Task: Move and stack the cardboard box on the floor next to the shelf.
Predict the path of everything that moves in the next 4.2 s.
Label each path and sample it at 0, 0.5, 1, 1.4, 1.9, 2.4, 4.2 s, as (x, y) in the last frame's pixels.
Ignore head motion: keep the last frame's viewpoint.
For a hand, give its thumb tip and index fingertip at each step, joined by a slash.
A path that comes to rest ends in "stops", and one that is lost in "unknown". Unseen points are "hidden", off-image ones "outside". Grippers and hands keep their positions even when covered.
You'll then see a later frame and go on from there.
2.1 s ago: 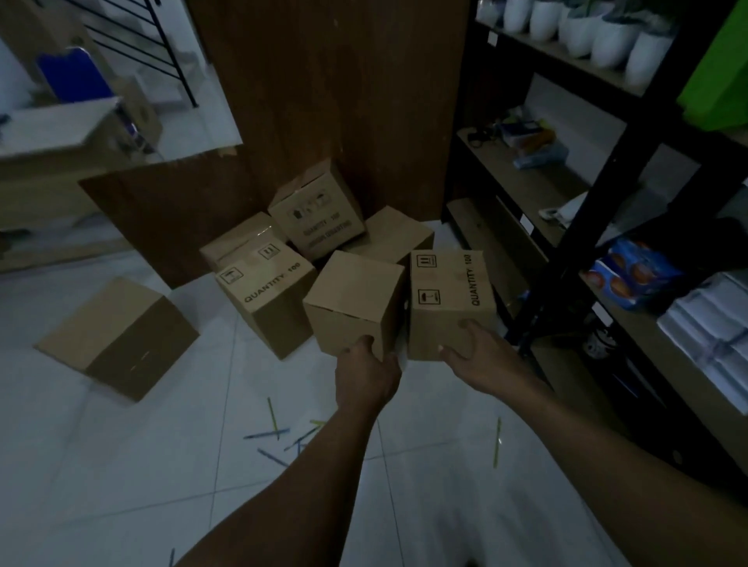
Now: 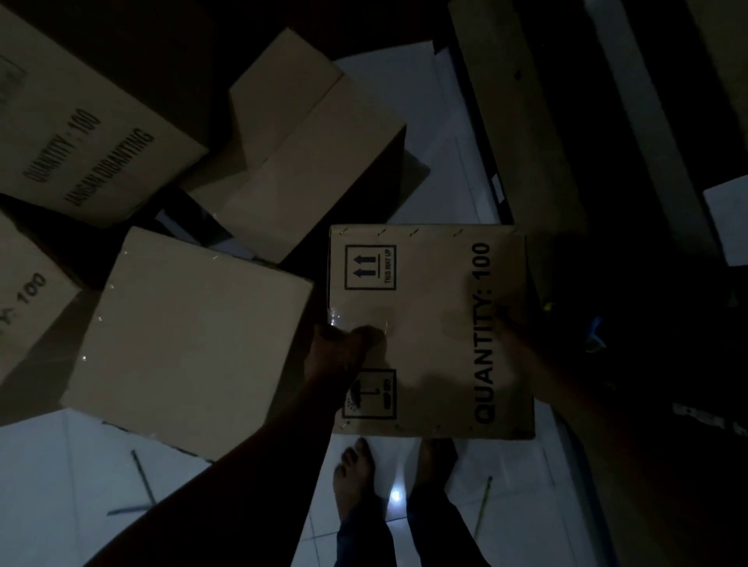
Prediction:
printed brown cardboard box: hidden hidden (460, 341) (582, 521) hidden hidden hidden

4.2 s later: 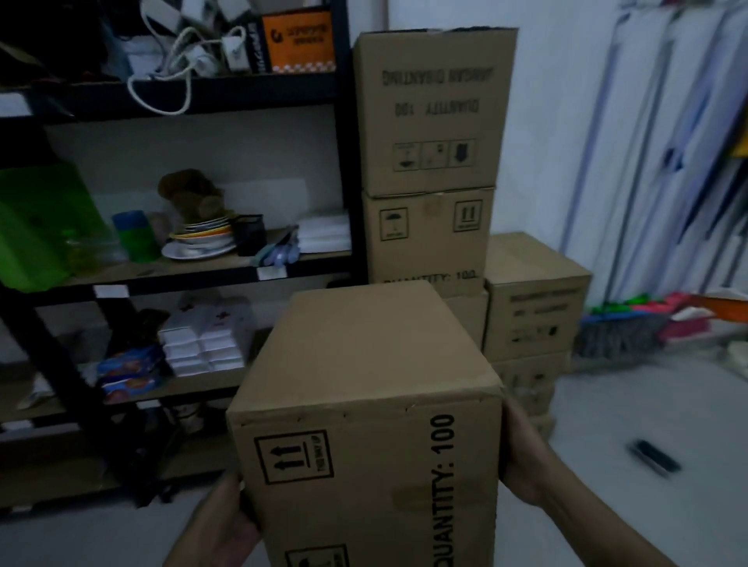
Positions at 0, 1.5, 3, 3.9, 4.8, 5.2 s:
printed brown cardboard box: (372, 427) outside (624, 217) (609, 212) (562, 200) (561, 201)
left hand: (251, 444)/(281, 444) (684, 269)/(674, 283) (579, 190)/(573, 210) (600, 190)/(543, 172) (532, 206)/(521, 165) (530, 207)/(518, 165)
right hand: (476, 376)/(448, 403) outside (671, 169)/(646, 186) (622, 192)/(616, 162) (574, 187)/(575, 157) (570, 187)/(572, 158)

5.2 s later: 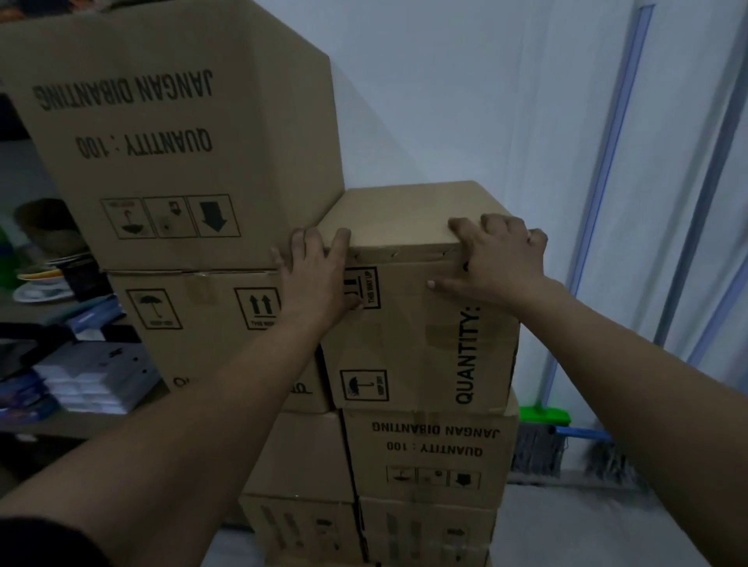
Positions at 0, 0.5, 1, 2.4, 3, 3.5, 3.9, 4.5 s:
printed brown cardboard box: (418, 298) (425, 302) (433, 305) hidden hidden hidden hidden hidden
left hand: (363, 302)/(344, 230) (346, 288)/(328, 247) (241, 341)/(220, 321) unknown
right hand: (429, 278)/(455, 221) (421, 283)/(438, 231) (281, 321)/(300, 269) unknown

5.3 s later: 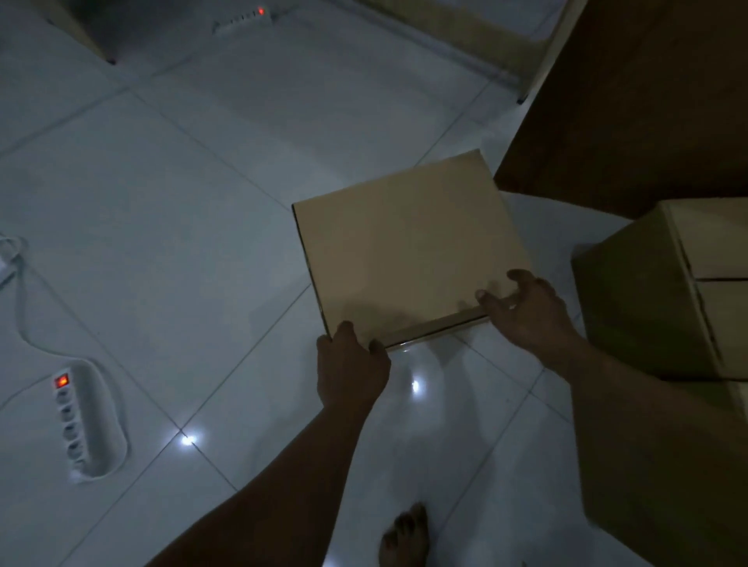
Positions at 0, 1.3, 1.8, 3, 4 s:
taped brown cardboard box: (411, 249) (431, 325) (439, 340) outside hidden
left hand: (374, 338)/(349, 325) (382, 417)/(341, 398) (324, 286)/(313, 303) unknown
right hand: (476, 293)/(507, 274) (516, 218)/(554, 231) (531, 250)/(560, 267) unknown

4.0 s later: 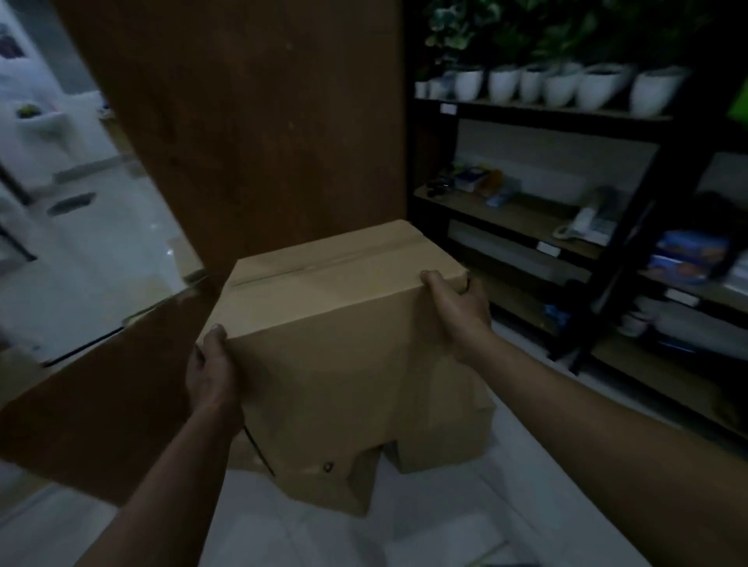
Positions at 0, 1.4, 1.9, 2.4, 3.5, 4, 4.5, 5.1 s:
taped brown cardboard box: (345, 345) outside outside outside hidden hidden hidden hidden
left hand: (210, 325)/(202, 337) outside/(739, 326) outside outside unknown
right hand: (427, 265)/(462, 271) outside outside unknown

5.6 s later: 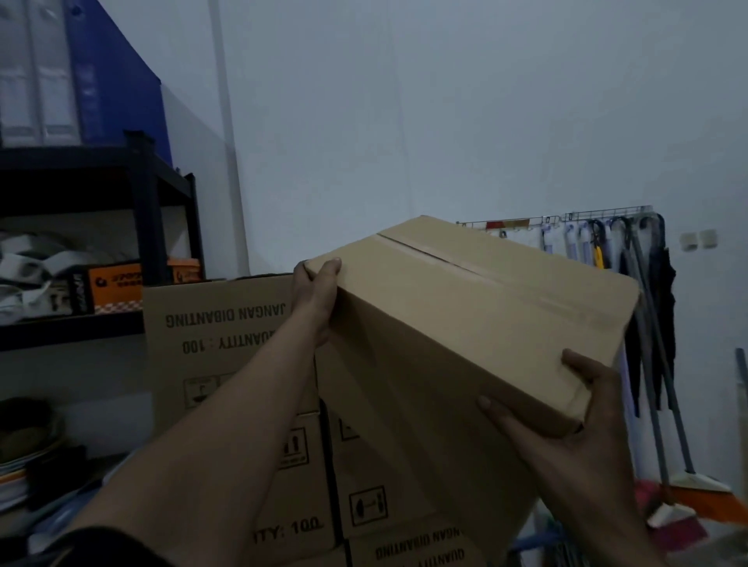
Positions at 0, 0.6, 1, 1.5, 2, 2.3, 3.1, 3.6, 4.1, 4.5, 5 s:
taped brown cardboard box: (467, 368) (419, 344) (456, 342) (513, 348) (519, 344) (516, 341) (443, 321) (394, 311) (383, 306) (381, 307) (387, 304)
left hand: (338, 259)/(323, 263) (327, 261)/(304, 255) (395, 282)/(377, 260) (495, 361)/(427, 282) (491, 326)/(434, 268) (458, 336)/(405, 275) (363, 283)/(343, 271) (348, 320)/(306, 297) (366, 329)/(336, 305) (365, 333)/(338, 309) (367, 336)/(342, 317)
right hand: (485, 405)/(556, 348) (424, 323)/(482, 280) (437, 305)/(484, 273) (465, 296)/(477, 271) (529, 287)/(556, 241) (545, 310)/(579, 231) (461, 321)/(483, 249) (401, 329)/(425, 269) (388, 337)/(413, 286) (389, 339)/(412, 295) (391, 338)/(414, 294)

